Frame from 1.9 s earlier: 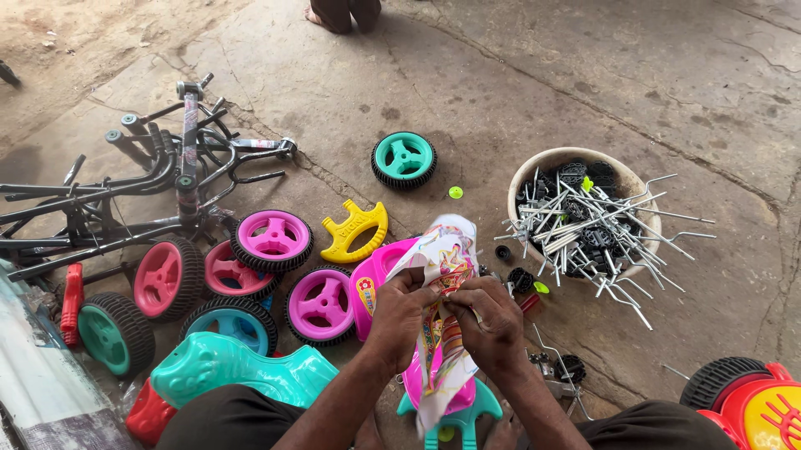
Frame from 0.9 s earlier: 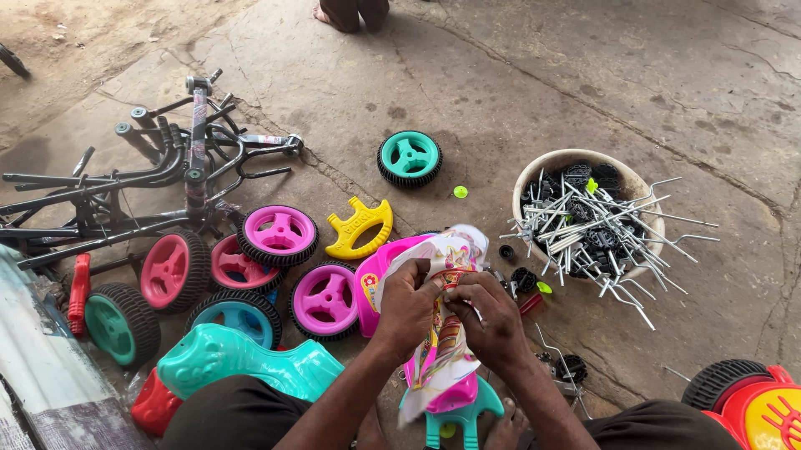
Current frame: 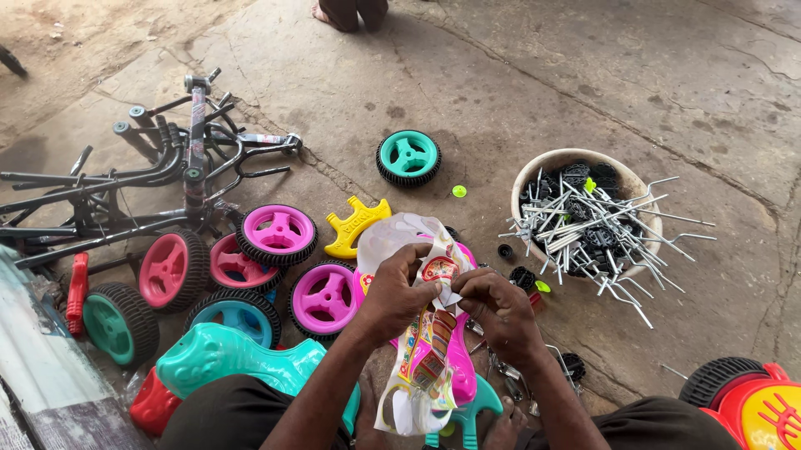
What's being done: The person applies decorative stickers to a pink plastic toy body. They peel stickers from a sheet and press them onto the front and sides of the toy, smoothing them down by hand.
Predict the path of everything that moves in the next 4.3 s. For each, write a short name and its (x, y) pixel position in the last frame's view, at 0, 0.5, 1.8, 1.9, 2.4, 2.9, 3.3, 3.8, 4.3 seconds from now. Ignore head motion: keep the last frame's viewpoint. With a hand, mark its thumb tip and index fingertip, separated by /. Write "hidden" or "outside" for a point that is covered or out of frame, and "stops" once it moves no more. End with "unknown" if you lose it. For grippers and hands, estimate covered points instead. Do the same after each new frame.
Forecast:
colorful sticker sheet: (423, 315) (416, 315) (435, 307) (433, 307) (423, 312) (422, 329) (416, 331) (431, 327) (429, 317)
left hand: (440, 285)/(439, 254) (431, 275)/(428, 241) (445, 281)/(431, 245) (443, 279)/(432, 243) (428, 282)/(431, 253) (432, 291)/(436, 258) (440, 295)/(445, 264) (438, 297)/(439, 271) (442, 295)/(442, 270)
right hand: (461, 303)/(463, 299) (470, 290)/(470, 274) (470, 289)/(460, 287) (469, 288)/(460, 288) (466, 297)/(464, 283) (449, 318)/(441, 298) (457, 321)/(454, 309) (460, 292)/(460, 281) (457, 300)/(454, 288)

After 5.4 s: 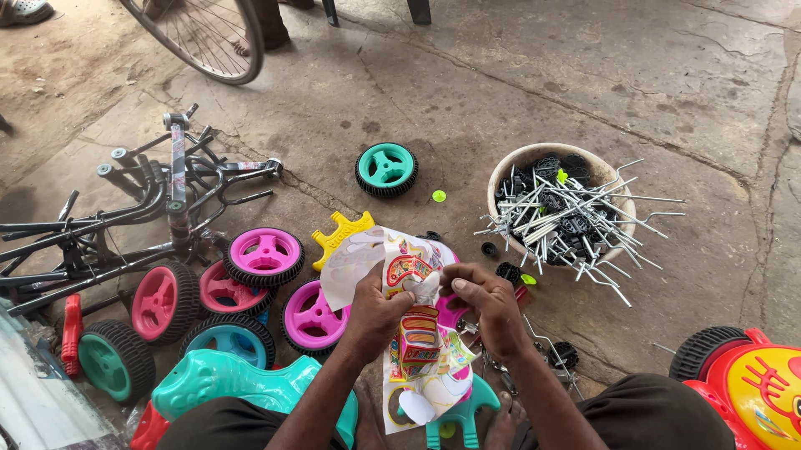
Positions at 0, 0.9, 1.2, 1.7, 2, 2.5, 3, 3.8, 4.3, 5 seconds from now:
colorful sticker sheet: (413, 320) (416, 313) (369, 313) (186, 289) (203, 260) stops
small colorful sticker: hidden hidden (460, 276) (442, 274) (433, 289) (428, 287) (424, 301) (412, 275) (412, 283) hidden
left hand: (412, 294)/(415, 269) (422, 294)/(418, 277) (320, 298)/(337, 270) (360, 256)/(352, 245) (428, 283)/(423, 270) (415, 290)/(413, 268) (404, 293)/(412, 287) (359, 269)/(351, 262) (371, 267)/(362, 261) (402, 266)/(389, 246)
right hand: (460, 283)/(443, 273) (459, 279)/(458, 254) (469, 270)/(466, 253) (453, 281)/(449, 270) (443, 299)/(442, 272) (453, 282)/(451, 269) (433, 302)/(433, 290) (412, 268)/(415, 247) (415, 276)/(418, 259) (424, 268)/(426, 252)

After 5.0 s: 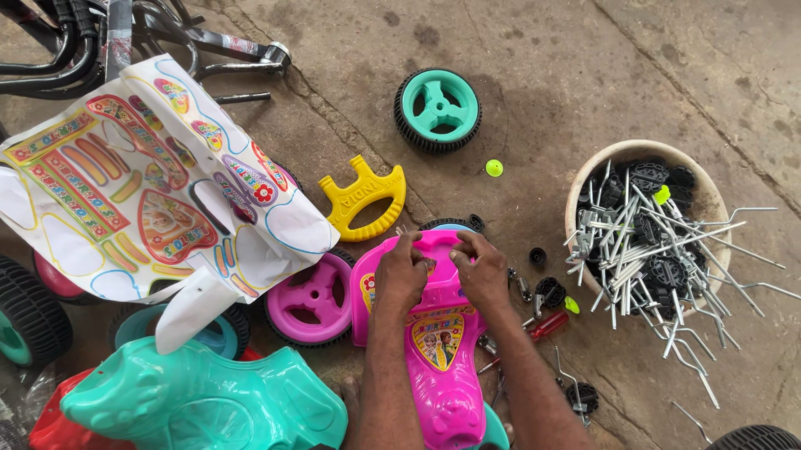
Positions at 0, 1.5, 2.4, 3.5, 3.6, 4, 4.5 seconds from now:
pink plastic toy body: (434, 328) (444, 344) (489, 318) (409, 253) (423, 241) (463, 231) (456, 237)
small colorful sticker: hidden (503, 333) (527, 341) (489, 352) (469, 352) (432, 345) (423, 342)
left hand: (437, 257)/(424, 224) (425, 260)/(412, 236) (421, 326)/(424, 324) (385, 389)/(364, 327) (398, 373)/(386, 316) (406, 369)/(436, 349) (404, 357)/(394, 329)
right hand: (453, 253)/(460, 233) (530, 334)/(527, 311) (546, 350)/(546, 312) (552, 424)/(529, 337) (529, 436)/(510, 340) (466, 415)/(462, 332) (444, 410)/(454, 332)

